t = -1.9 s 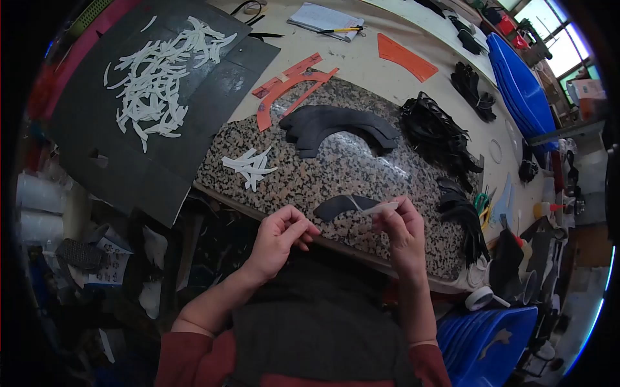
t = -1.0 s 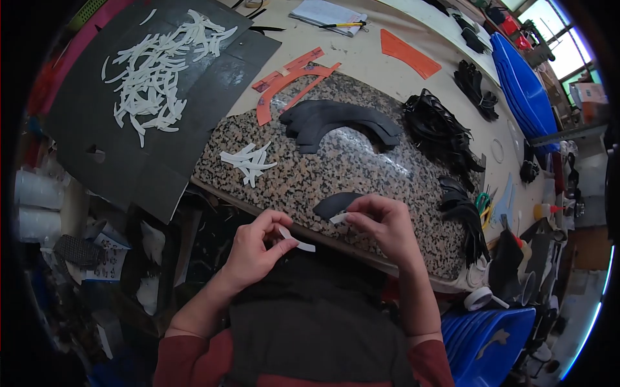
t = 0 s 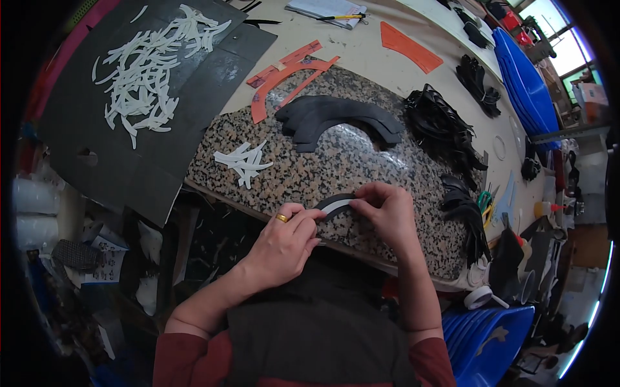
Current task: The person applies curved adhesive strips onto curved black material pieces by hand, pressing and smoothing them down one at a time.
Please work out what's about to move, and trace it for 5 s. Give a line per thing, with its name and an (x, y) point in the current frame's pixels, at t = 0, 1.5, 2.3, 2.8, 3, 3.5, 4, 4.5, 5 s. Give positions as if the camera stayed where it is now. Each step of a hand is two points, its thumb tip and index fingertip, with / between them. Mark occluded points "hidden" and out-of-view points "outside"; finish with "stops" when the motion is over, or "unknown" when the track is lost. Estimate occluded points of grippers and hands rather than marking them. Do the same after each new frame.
white curved adhesive strip: (319, 242) (411, 229) (407, 225) (412, 235) (412, 235) (398, 235) (385, 236) hidden hidden
curved matte black piece: (347, 198) (347, 198) (347, 198) (347, 198) (347, 198) (327, 207) (358, 208) stops
narrow glossy black strip: hidden hidden hidden (455, 117) (477, 94) (412, 218) (416, 242) (392, 225) (360, 216)
left hand: (313, 241)/(312, 236) (389, 268)/(403, 250) (395, 271)/(411, 244) (402, 248)/(404, 229) (403, 246)/(404, 222) (350, 254)/(360, 240) (355, 209)/(350, 197) (304, 198)/(308, 180) (292, 228)/(305, 201)
right hand: (355, 202)/(359, 196) (411, 233)/(413, 221) (408, 234)/(410, 226) (445, 123)/(453, 122) (476, 99)/(482, 97) (400, 218)/(402, 213) (405, 241)/(406, 237) (373, 220)/(374, 218) (329, 211)/(333, 209)

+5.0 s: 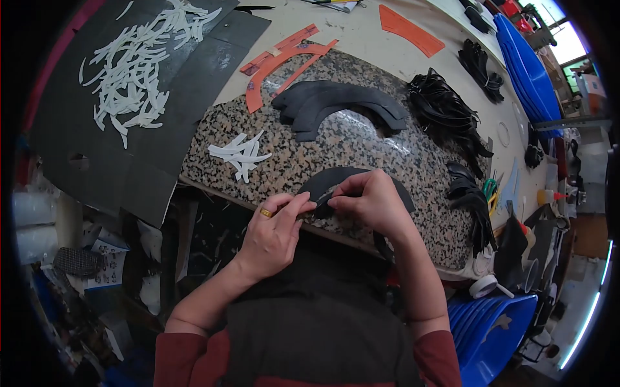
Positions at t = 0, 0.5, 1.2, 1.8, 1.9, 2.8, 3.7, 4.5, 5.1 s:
curved matte black piece: (326, 196) (326, 196) (326, 196) (326, 196) (326, 196) (326, 196) (360, 197) hidden hidden
left hand: (294, 222)/(307, 194) (304, 238)/(318, 210) (351, 250)/(359, 208) (373, 246)/(385, 202) (373, 247)/(386, 203) (394, 273)/(420, 237) (341, 223)/(346, 191) (346, 249)/(345, 199) (242, 178)/(225, 137)
right hand: (333, 202)/(336, 200) (363, 219)/(371, 215) (386, 218)/(397, 217) (399, 235)/(412, 236) (405, 240)/(413, 241) (421, 235)/(440, 242) (380, 214)/(392, 205) (448, 178)/(454, 174) (278, 181)/(284, 172)

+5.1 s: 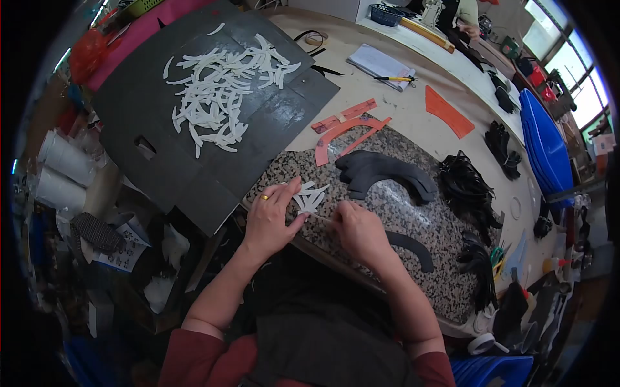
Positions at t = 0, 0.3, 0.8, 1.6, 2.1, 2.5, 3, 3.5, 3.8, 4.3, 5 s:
white curved adhesive strip: (325, 220) (369, 238) (368, 260) (366, 241) (364, 242) (358, 240) stops
white curved adhesive strip: hidden hidden hidden hidden hidden hidden hidden hidden hidden (272, 154) (297, 170)
left hand: (301, 216)/(298, 180) (305, 216)/(306, 202) (357, 254)/(352, 251) (338, 273)/(335, 269) (346, 264)/(350, 258) (266, 268)/(270, 261) (265, 268)/(266, 262) (305, 226)/(306, 213) (305, 225)/(306, 216) (306, 221)/(304, 213) (296, 209)/(300, 198)
right hand: (331, 225)/(338, 219) (381, 247)/(385, 248) (385, 266)/(388, 267) (381, 234)/(389, 229) (380, 237)/(389, 229) (352, 228)/(350, 221) (288, 190)/(293, 186) (294, 190)/(300, 186) (303, 187)/(310, 182) (271, 155)/(273, 151) (315, 210)/(307, 198)

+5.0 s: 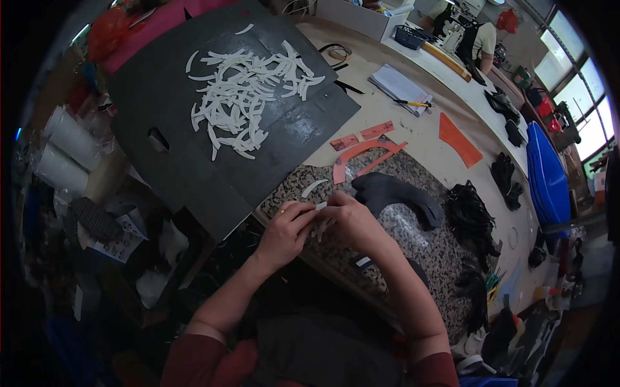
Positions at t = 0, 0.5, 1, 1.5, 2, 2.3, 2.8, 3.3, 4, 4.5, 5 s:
white curved adhesive strip: (321, 206) (396, 241) (460, 270) (463, 284) (456, 279) (451, 277) (460, 291) (460, 291) hidden hidden hidden
narrow glossy black strip: hidden hidden hidden hidden hidden hidden hidden (484, 206) (438, 297) (408, 282) (405, 279)
left hand: (312, 224)/(317, 214) (309, 236)/(317, 220) (315, 221)/(316, 214) (407, 308)/(424, 294) (410, 311)/(427, 293) (410, 312)/(426, 293) (405, 317)/(433, 298) (408, 324)/(431, 296) (386, 310)/(398, 303) (359, 275)/(376, 250) (362, 282)/(380, 261)
right hand: (329, 227)/(322, 214) (327, 227)/(317, 218) (445, 270)/(446, 267) (434, 281)/(439, 265) (428, 278)/(433, 267) (424, 280)/(434, 269) (450, 262)/(452, 260) (486, 209)/(488, 207) (427, 282)/(426, 278) (390, 260)/(390, 260) (390, 262)/(393, 262)

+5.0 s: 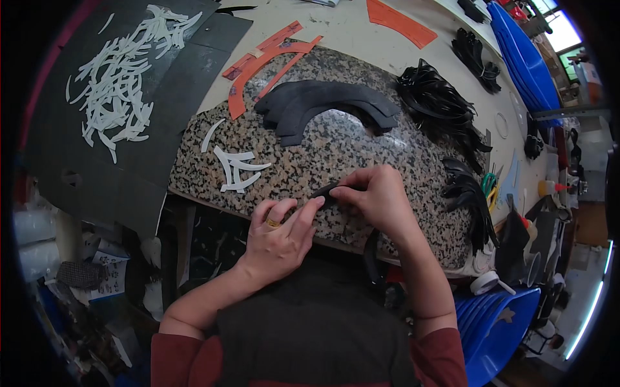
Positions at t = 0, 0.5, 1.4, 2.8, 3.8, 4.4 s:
curved matte black piece: (330, 188) (330, 188) (330, 188) (330, 188) (461, 203) (486, 201)
narrow glossy black strip: (364, 211) (359, 194) (380, 199) (382, 207) (457, 202) (486, 202)
curved matte black piece: hidden hidden hidden hidden (357, 100) (382, 112)
left hand: (309, 229)/(318, 199) (327, 231)/(334, 196) (365, 234)/(375, 196) (359, 240)/(372, 202) (336, 110)/(344, 86) (347, 114)/(373, 93)
right hand: (337, 192)/(344, 190) (372, 198)/(375, 198) (395, 217)/(407, 217) (394, 209)/(415, 211) (478, 232)/(491, 218) (362, 126)/(381, 83)

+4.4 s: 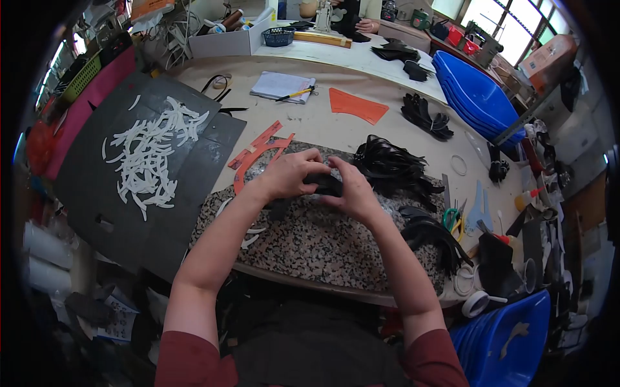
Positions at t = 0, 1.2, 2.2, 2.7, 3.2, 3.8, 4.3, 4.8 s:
curved matte black piece: (320, 182) (337, 244) stops
white curved adhesive strip: hidden (255, 231) (308, 251) (304, 250) stops
white curved adhesive strip: hidden hidden hidden hidden hidden hidden (401, 255) (373, 257)
left hand: (313, 189)/(328, 171) (243, 252)/(231, 229) (266, 260)/(269, 239) (282, 271)/(289, 253) (268, 261)/(272, 246) (236, 229)/(243, 223) (234, 221)/(242, 216) (358, 286)/(369, 271)
right hand: (324, 195)/(333, 163) (268, 238)/(266, 228) (320, 246)/(316, 239) (316, 244)/(319, 235) (276, 233)/(281, 227) (267, 252)/(268, 246) (400, 256)/(404, 254) (376, 256)/(379, 242)

